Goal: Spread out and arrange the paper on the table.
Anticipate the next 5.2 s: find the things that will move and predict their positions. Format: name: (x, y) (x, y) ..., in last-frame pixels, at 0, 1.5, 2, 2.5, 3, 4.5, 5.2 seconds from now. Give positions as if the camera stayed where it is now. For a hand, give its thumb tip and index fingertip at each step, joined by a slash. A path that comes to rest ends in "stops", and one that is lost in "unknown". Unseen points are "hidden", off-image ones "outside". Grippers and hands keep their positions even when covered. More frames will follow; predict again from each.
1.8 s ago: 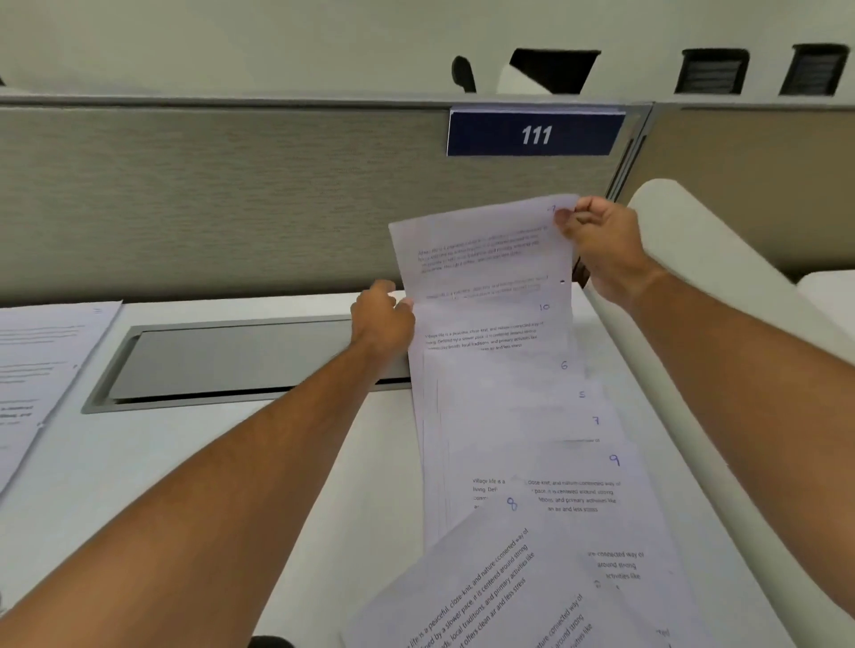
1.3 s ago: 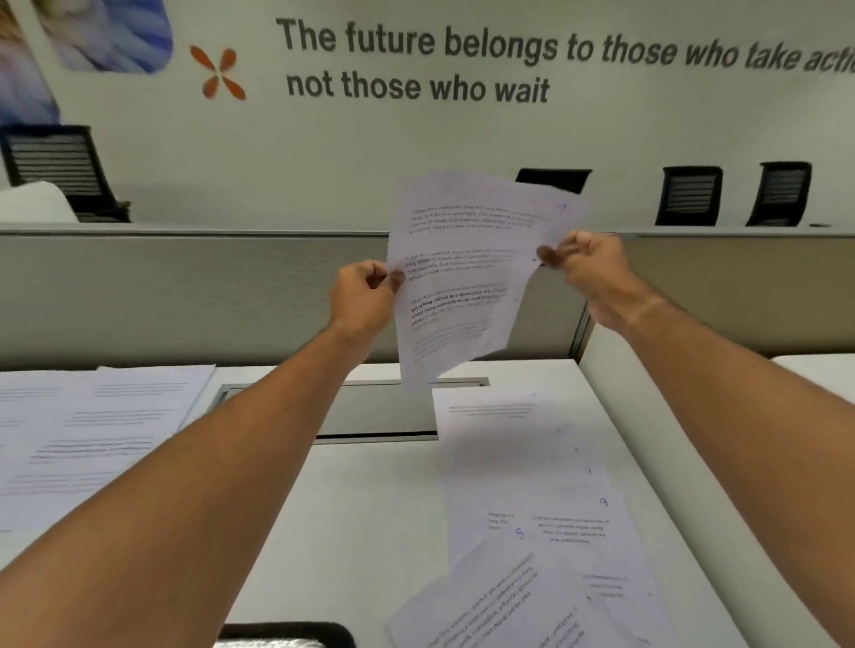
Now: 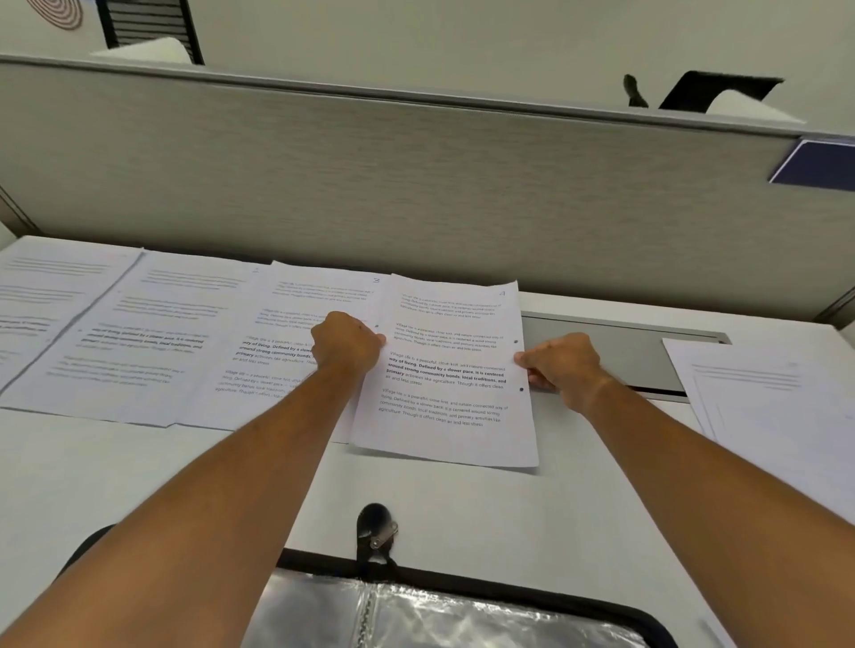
printed paper sheet numbered 5: (738, 411) (738, 411) (738, 411) (818, 421) outside (606, 392) (628, 396)
left hand: (385, 337)/(371, 342) (783, 503)/(714, 421) (784, 472)/(718, 402) (781, 410)/(739, 385) outside (545, 366)/(542, 374) (695, 417)/(647, 347)
right hand: (515, 361)/(527, 365) outside outside outside outside (683, 383)/(687, 390) (759, 407)/(796, 368)

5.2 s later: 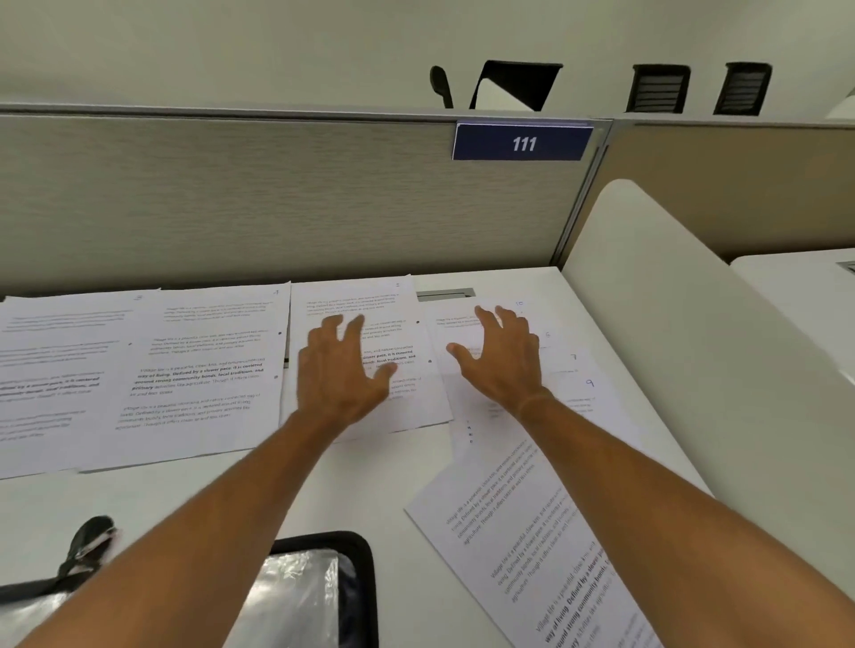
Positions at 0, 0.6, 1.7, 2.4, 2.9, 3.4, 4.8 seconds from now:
printed paper sheet numbered 6: (550, 347) (550, 347) (549, 376) (592, 468) (595, 453) (604, 405) (491, 323)
printed paper sheet numbered 10: (468, 318) (468, 318) (519, 328) (541, 402) hidden hidden (533, 414)
left hand: (399, 363)/(361, 313) (499, 380)/(464, 326) (496, 373)/(466, 337) (513, 464)/(489, 421) (509, 440)/(478, 402) (496, 347)/(494, 359) (433, 319)/(421, 325)
right hand: (455, 344)/(485, 306) (556, 339)/(581, 323) (579, 361)/(593, 363) (621, 437)/(639, 446) (635, 395)/(642, 396) (686, 298)/(695, 293) (549, 324)/(551, 324)

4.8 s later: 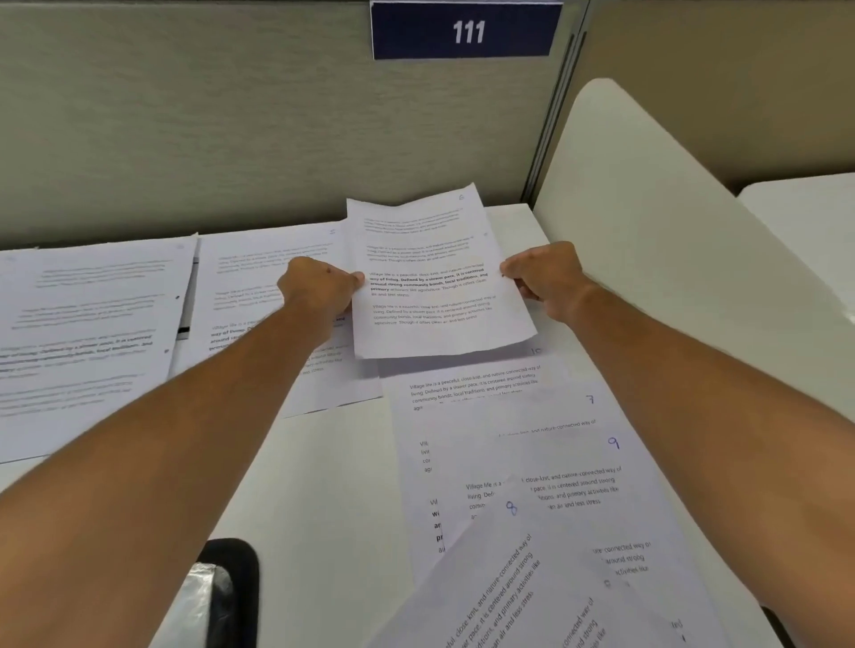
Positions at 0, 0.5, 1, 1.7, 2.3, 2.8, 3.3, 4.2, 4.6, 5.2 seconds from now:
printed paper sheet numbered 6: (430, 277) (399, 301) stops
printed paper sheet numbered 7: (521, 417) (521, 417) (521, 417) (534, 419) (556, 371) (384, 224) hidden hidden outside hidden
left hand: (362, 273)/(347, 282) (408, 298)/(365, 279) (466, 418)/(426, 339) (446, 410)/(418, 377) (407, 264)/(409, 286) (139, 240)/(140, 264) outside outside outside outside
right hand: (505, 275)/(509, 274) (514, 270)/(537, 265) (582, 371)/(609, 331) (635, 352)/(637, 354) (656, 285)/(658, 288) (552, 141)/(551, 161) outside outside outside outside

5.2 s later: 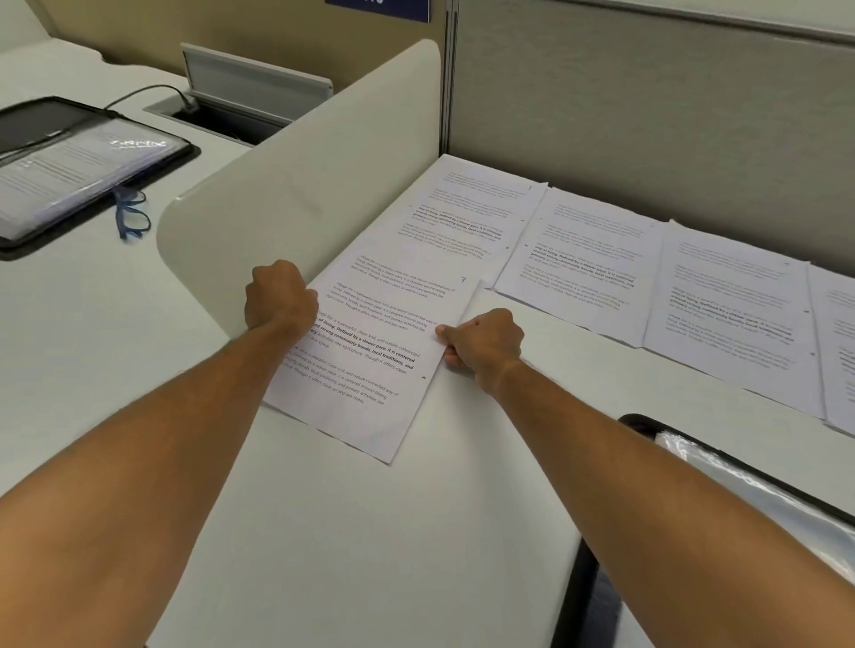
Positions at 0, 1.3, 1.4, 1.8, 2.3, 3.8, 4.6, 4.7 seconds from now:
printed paper sheet numbered 7: (374, 347) (341, 327) stops
printed paper sheet numbered 8: outside outside outside outside outside outside (509, 416) (510, 414)
left hand: (308, 291)/(296, 292) outside outside outside outside outside (455, 352)/(446, 358) (461, 350)/(449, 356)
right hand: (440, 329)/(457, 342) outside outside outside outside outside (617, 440)/(624, 437) (615, 437)/(625, 436)

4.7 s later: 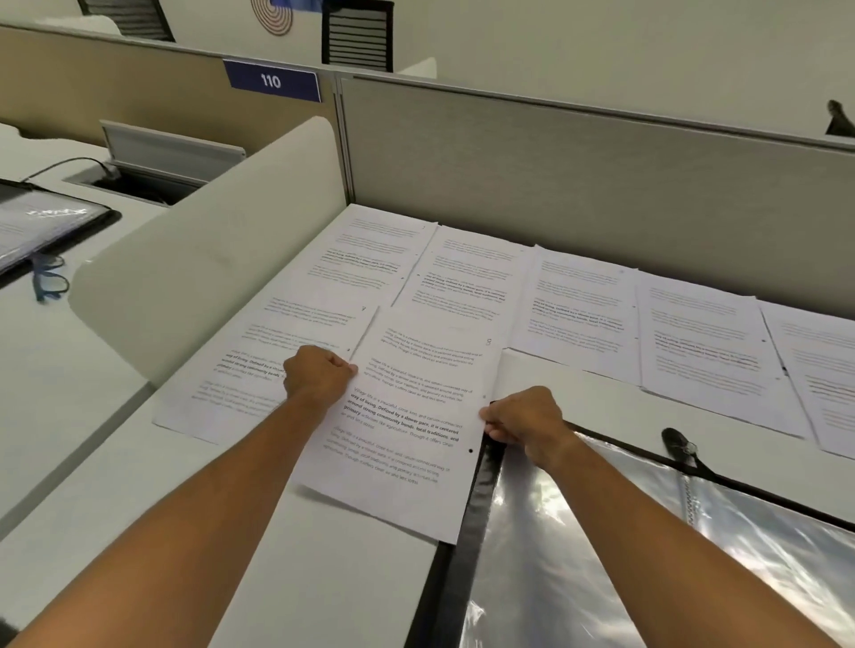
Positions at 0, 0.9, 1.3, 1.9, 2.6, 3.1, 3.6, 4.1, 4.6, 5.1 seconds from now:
printed paper sheet numbered 8: (407, 417) (395, 401) stops
left hand: (354, 366)/(345, 372) (533, 381)/(499, 322) (792, 501)/(749, 401) outside outside outside outside outside outside outside
right hand: (481, 420)/(489, 419) (578, 405)/(633, 358) (854, 508)/outside outside outside outside outside outside outside outside

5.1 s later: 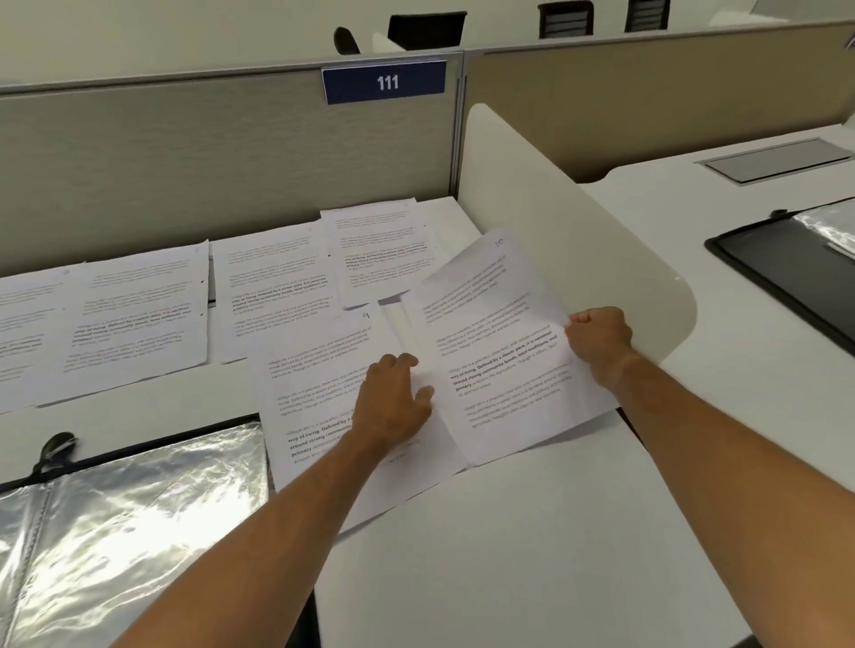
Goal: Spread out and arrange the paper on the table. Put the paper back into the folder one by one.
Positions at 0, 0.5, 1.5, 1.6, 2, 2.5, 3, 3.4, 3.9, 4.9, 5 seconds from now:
printed paper sheet numbered 10: (501, 350) (507, 351) (500, 368) stops
black zip folder with clear sleeves: (53, 561) (53, 561) (53, 561) (53, 561) (53, 561) (53, 561) (53, 561) outside outside outside outside
left hand: (434, 382)/(415, 354) (437, 352)/(437, 360) (444, 379)/(408, 340) (423, 390)/(386, 341) (262, 473)/(215, 395) outside outside outside outside outside outside
right hand: (579, 329)/(573, 319) (588, 337)/(582, 335) (491, 353)/(524, 316) (461, 357)/(498, 312) (306, 416)/(349, 343) (27, 623)/(124, 488) outside/(72, 538) (8, 616)/(84, 509) (34, 559)/(101, 470) outside outside

